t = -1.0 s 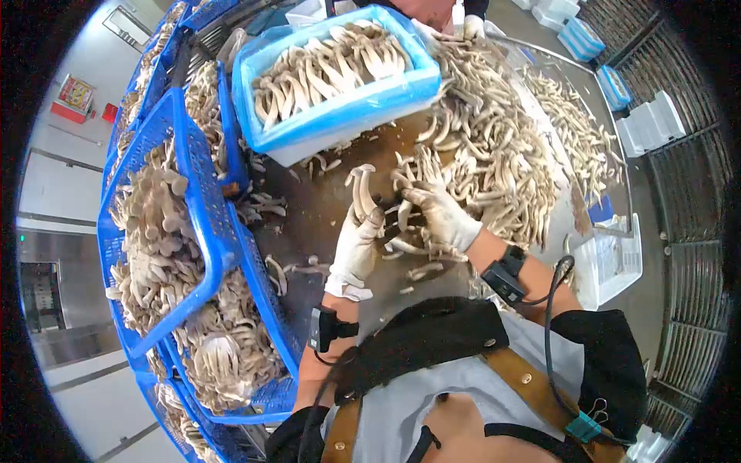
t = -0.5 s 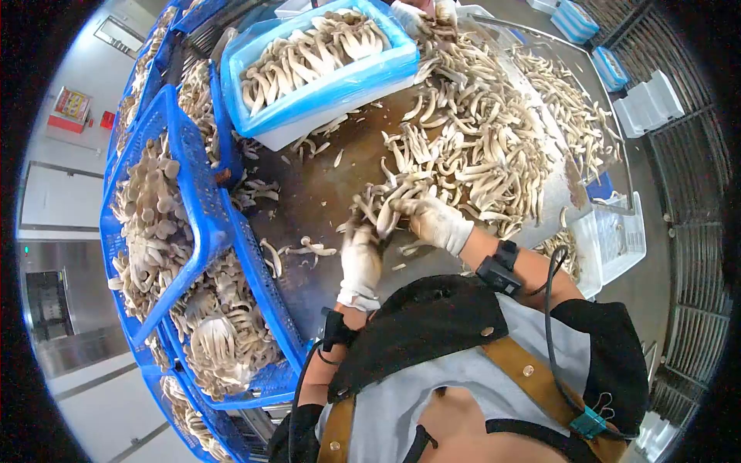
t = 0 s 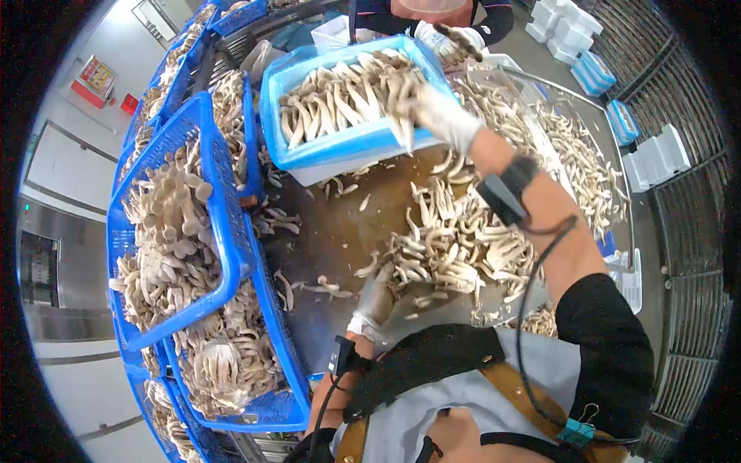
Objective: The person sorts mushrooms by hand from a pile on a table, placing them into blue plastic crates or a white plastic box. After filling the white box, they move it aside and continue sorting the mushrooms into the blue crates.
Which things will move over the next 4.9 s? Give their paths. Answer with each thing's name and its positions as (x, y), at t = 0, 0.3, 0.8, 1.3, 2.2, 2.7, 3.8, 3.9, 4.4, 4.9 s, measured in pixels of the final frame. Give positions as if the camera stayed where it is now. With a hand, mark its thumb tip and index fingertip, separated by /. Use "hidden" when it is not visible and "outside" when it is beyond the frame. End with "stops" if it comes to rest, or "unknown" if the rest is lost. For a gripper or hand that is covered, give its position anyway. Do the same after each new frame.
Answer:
bunch of long pale mushrooms: (402, 106) (389, 77) hidden hidden hidden hidden hidden hidden hidden hidden
bunch of long pale mushrooms: hidden hidden hidden (432, 291) (433, 281) (460, 279) (456, 283) (475, 288) (431, 267) (446, 265)
left hand: (387, 261)/(397, 256) (361, 258)/(370, 252) (406, 263)/(404, 255) (437, 300)/(440, 293) (457, 287)/(454, 279) (466, 294)/(456, 275) (481, 294)/(482, 289) (491, 304)/(490, 299) (441, 266)/(443, 262) (508, 268)/(492, 243)
right hand: (395, 114)/(390, 109) (390, 78)/(398, 68) (454, 313)/(448, 302) (467, 271)/(456, 247) (472, 281)/(466, 276) (474, 285)/(466, 277) (492, 279)/(484, 274) (490, 284)/(479, 275) (474, 240)/(470, 229) (531, 261)/(523, 256)

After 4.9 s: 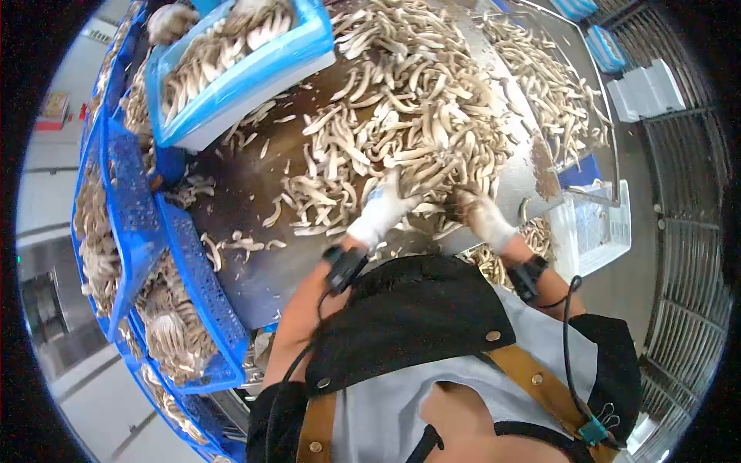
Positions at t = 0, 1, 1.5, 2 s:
bunch of long pale mushrooms: (326, 206) (353, 198) (356, 214) (332, 220)
mushroom with round brown cap: hidden (387, 190) (431, 175) (397, 190)
left hand: (416, 201)/(398, 172) (337, 198)/(344, 177) (331, 220)/(349, 193) (335, 222)/(338, 201)
right hand: (456, 190)/(448, 184) (383, 226)/(371, 205) (398, 208)/(391, 191) (382, 218)/(372, 192)

